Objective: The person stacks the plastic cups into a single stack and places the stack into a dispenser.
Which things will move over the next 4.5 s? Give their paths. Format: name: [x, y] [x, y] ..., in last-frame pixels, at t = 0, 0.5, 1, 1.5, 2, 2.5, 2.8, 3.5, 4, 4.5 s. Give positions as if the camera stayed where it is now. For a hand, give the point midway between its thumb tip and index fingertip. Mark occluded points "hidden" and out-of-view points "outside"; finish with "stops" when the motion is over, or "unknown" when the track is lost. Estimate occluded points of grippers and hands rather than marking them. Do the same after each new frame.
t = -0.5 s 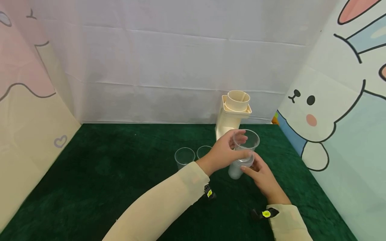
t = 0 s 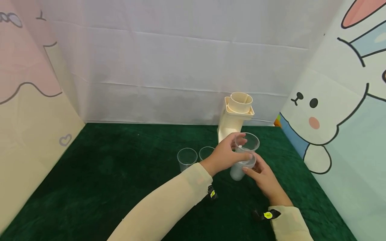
clear plastic cup: [245, 149] [245, 153] [245, 156] [244, 158] stops
left hand: [248, 144] [249, 149] [248, 151] [247, 152] [246, 148] [230, 146] [215, 145] [180, 144] [181, 148] [182, 152]

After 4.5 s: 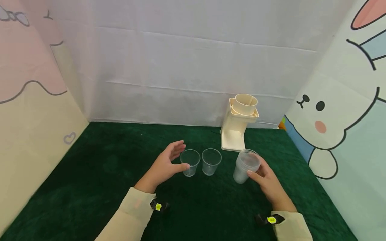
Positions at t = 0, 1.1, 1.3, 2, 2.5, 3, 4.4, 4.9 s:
clear plastic cup: [190, 163] [190, 163] [191, 162] [189, 159] [188, 155] [196, 152] [240, 146] [250, 143]
left hand: [185, 153] [189, 158] [189, 158] [189, 156] [188, 153] [196, 149] [240, 140] [251, 138]

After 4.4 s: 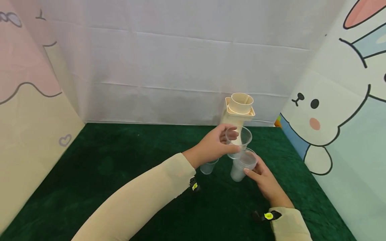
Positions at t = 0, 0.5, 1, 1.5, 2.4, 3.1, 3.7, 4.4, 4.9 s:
clear plastic cup: [238, 142] [247, 139] [257, 137] [254, 143] [249, 153] [246, 158] stops
left hand: [238, 137] [248, 135] [258, 133] [255, 139] [250, 149] [247, 154] [245, 152] [239, 147] [222, 141]

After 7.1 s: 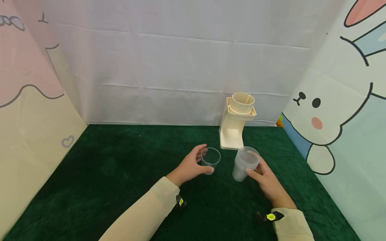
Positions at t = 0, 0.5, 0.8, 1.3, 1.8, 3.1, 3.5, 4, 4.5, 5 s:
clear plastic cup: [210, 161] [210, 161] [211, 161] [211, 160] [210, 157] [233, 143] [248, 140] [255, 142] [257, 146] [253, 149]
left hand: [208, 156] [212, 156] [212, 157] [212, 156] [211, 154] [235, 137] [249, 135] [257, 138] [258, 141] [255, 145]

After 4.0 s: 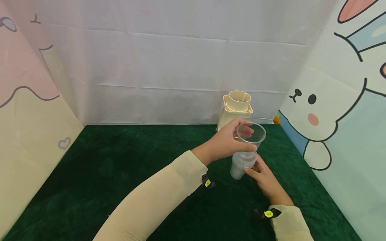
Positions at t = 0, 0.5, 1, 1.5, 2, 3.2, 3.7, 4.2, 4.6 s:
clear plastic cup: [249, 139] [252, 143] [248, 147] [246, 152] [245, 156] [245, 158] [244, 157] [243, 151] [241, 142]
stack of translucent plastic cups: [242, 165] [241, 166] [240, 167] [240, 167] [240, 168] [243, 162] [243, 162] [242, 156] [240, 147]
left hand: [253, 135] [255, 139] [252, 142] [249, 147] [248, 151] [236, 155] [239, 157] [238, 149] [236, 140]
right hand: [244, 156] [244, 156] [244, 157] [244, 156] [244, 157] [251, 155] [249, 157] [248, 150] [245, 140]

